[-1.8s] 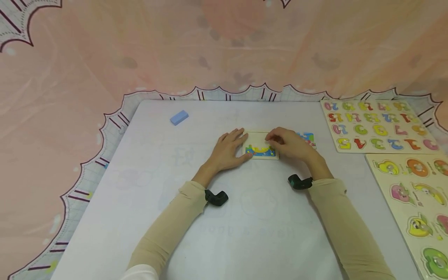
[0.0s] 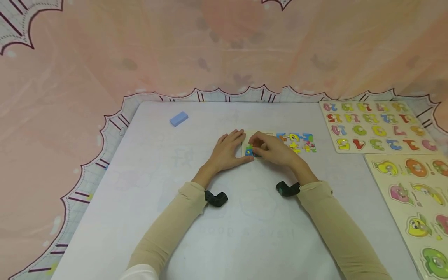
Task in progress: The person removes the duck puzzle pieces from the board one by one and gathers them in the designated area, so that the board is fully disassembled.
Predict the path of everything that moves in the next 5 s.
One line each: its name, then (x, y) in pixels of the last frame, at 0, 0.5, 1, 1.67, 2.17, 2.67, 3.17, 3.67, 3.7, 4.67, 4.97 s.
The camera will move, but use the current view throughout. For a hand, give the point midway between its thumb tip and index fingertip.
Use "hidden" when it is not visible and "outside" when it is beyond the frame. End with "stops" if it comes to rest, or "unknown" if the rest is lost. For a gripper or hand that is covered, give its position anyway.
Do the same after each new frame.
blue-green corner puzzle piece: (250, 152) (255, 150) (267, 150) (278, 154) (282, 158) (284, 161) stops
right hand: (246, 147) (251, 142) (263, 143) (273, 148) (277, 153) (279, 156) stops

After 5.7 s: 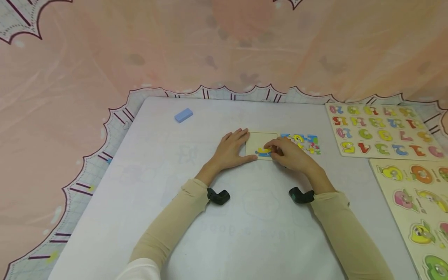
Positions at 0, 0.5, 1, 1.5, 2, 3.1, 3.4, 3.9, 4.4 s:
yellow-blue edge puzzle piece: (263, 152) (263, 152) (265, 150) (270, 150) (278, 150) (295, 153) (298, 156) (303, 159) (303, 161)
right hand: (263, 151) (263, 151) (264, 148) (268, 147) (276, 147) (291, 152) (295, 155) (301, 157) (301, 160)

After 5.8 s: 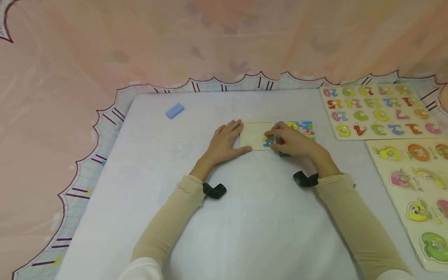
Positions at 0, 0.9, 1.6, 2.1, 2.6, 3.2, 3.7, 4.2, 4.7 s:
blue-yellow corner puzzle piece: (268, 142) (268, 142) (269, 141) (277, 142) (287, 139) (298, 141) (306, 144) (311, 145) (313, 148)
right hand: (262, 141) (263, 140) (265, 136) (273, 135) (281, 136) (292, 137) (299, 138) (305, 139) (307, 141)

